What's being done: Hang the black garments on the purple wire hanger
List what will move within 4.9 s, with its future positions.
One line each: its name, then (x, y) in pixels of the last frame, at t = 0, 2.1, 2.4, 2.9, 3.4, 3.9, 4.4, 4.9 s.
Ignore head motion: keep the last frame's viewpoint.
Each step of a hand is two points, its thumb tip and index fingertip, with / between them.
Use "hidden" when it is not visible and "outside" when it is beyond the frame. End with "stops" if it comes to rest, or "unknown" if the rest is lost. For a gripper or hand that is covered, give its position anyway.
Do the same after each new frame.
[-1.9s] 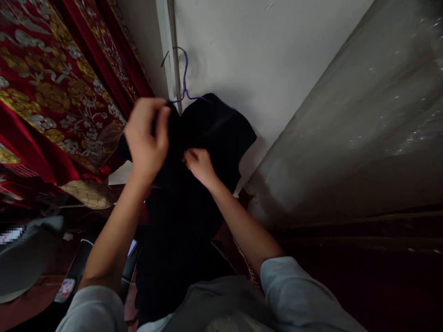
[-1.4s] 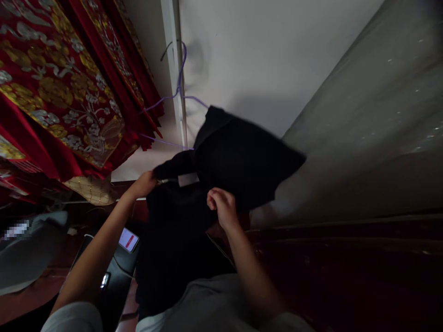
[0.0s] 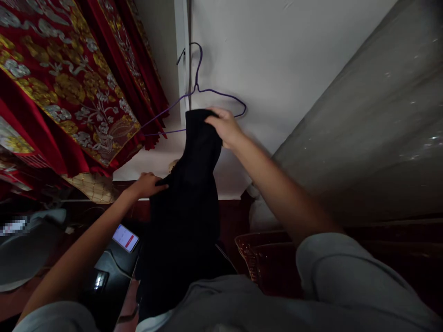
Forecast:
black dress: (187, 203) (191, 181) (193, 183) (206, 178) (210, 198) (169, 224) (183, 185) (183, 176)
purple wire hanger: (196, 92) (196, 92) (200, 91) (221, 52) (191, 110) (164, 163) (169, 85) (184, 62)
left hand: (167, 188)/(162, 189) (150, 151)/(149, 150) (170, 203)/(167, 191) (221, 304)/(217, 276) (193, 157)/(198, 151) (131, 195)/(143, 183) (136, 150)/(135, 142) (179, 171)/(180, 158)
right hand: (199, 119)/(197, 118) (269, 107)/(255, 109) (283, 98)/(277, 101) (339, 85)/(305, 91) unknown

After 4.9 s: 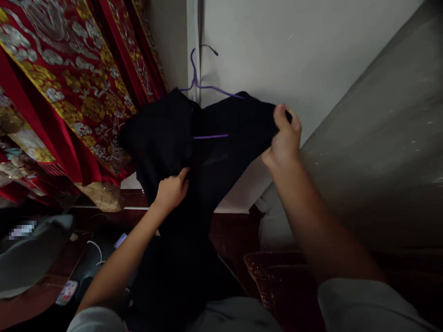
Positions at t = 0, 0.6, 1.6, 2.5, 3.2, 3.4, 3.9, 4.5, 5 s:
black dress: (190, 189) (195, 192) (197, 188) (199, 189) (197, 192) (199, 197) (195, 203) (185, 207) (199, 217)
purple wire hanger: (195, 86) (194, 113) stops
left hand: (187, 184)/(188, 170) (208, 217)/(201, 200) (203, 222)/(207, 224) (202, 223)/(205, 222) (211, 188)/(210, 177) (200, 146)/(205, 143) (199, 147)/(201, 147) (131, 154)/(141, 161) (185, 185)/(186, 183)
right hand: (277, 108)/(266, 115) (223, 152)/(234, 143) (202, 221)/(201, 213) (205, 218)/(205, 219) (211, 131)/(214, 136) (204, 142)/(208, 146) (202, 144)/(205, 151) (204, 191)/(206, 196) (195, 211)/(202, 189)

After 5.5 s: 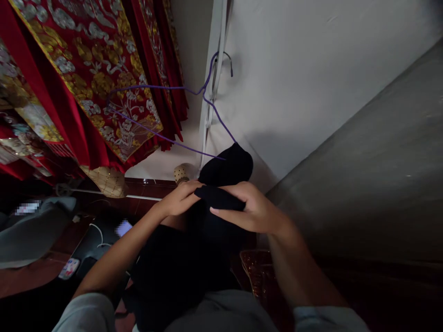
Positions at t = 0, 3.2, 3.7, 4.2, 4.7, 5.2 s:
black dress: (208, 221) (195, 209) (182, 217) (194, 187) (190, 187) (205, 186)
purple wire hanger: (204, 94) (167, 131) (206, 148) (219, 88) (224, 99) (224, 99)
left hand: (208, 193)/(211, 199) (181, 139)/(179, 141) (178, 149)/(186, 145) (170, 173)/(168, 169) (174, 197)/(167, 193) (203, 216)/(203, 208)
right hand: (210, 209)/(212, 211) (224, 165)/(219, 147) (222, 167)/(232, 141) (232, 148)/(261, 108) (202, 201)/(205, 201) (204, 209)/(210, 220)

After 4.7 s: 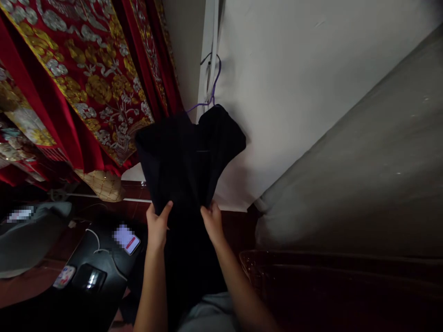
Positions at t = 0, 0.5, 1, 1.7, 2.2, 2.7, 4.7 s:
black dress: (187, 189) (202, 188) (204, 189) (200, 188) (206, 196) (193, 196) (208, 196)
purple wire hanger: (211, 101) (211, 101) (211, 101) (211, 101) (211, 101) (211, 101) (220, 100)
left hand: (171, 200)/(164, 196) (201, 218)/(201, 210) (205, 217)/(201, 210) (210, 220)/(210, 215) (227, 130)/(218, 135) (130, 117)/(139, 127) (175, 126)/(183, 123)
right hand: (199, 203)/(203, 202) (201, 211)/(208, 223) (204, 212)/(203, 213) (231, 117)/(225, 121) (225, 127)/(219, 129) (198, 172)/(194, 176) (253, 141)/(259, 128)

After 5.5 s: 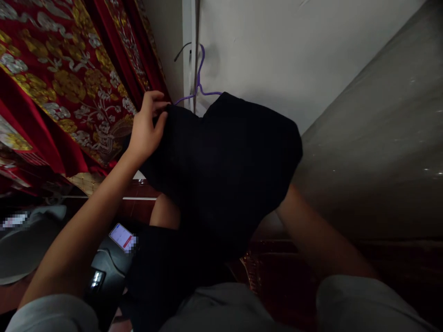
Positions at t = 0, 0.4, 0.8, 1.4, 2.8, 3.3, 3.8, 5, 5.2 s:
black dress: (215, 184) (223, 180) (198, 190) (215, 178) (188, 175) (187, 185) (188, 183) (189, 186) (186, 180)
purple wire hanger: (199, 90) (205, 86) (194, 95) hidden (171, 62) (185, 99) stops
left hand: (170, 109)/(172, 98) (189, 108)/(192, 93) (197, 150)/(203, 124) (164, 97)/(176, 88) (187, 178)/(193, 163) (192, 205)/(183, 189) (189, 211)/(188, 205) (208, 212)/(209, 216) (195, 179)/(196, 171)

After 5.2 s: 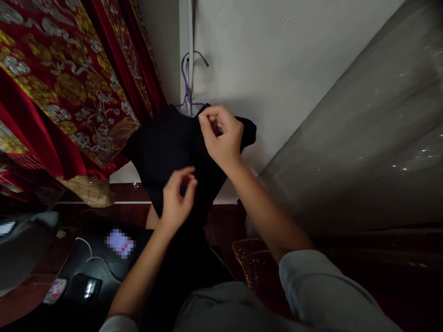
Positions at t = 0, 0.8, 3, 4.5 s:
black dress: (187, 180) (176, 189) (188, 202) (195, 183)
left hand: (195, 178)/(196, 170) (118, 119)/(126, 127) (144, 179)/(143, 183) (138, 138)/(138, 134)
right hand: (199, 115)/(200, 119) (193, 160)/(185, 164) (216, 148)/(224, 154) unknown

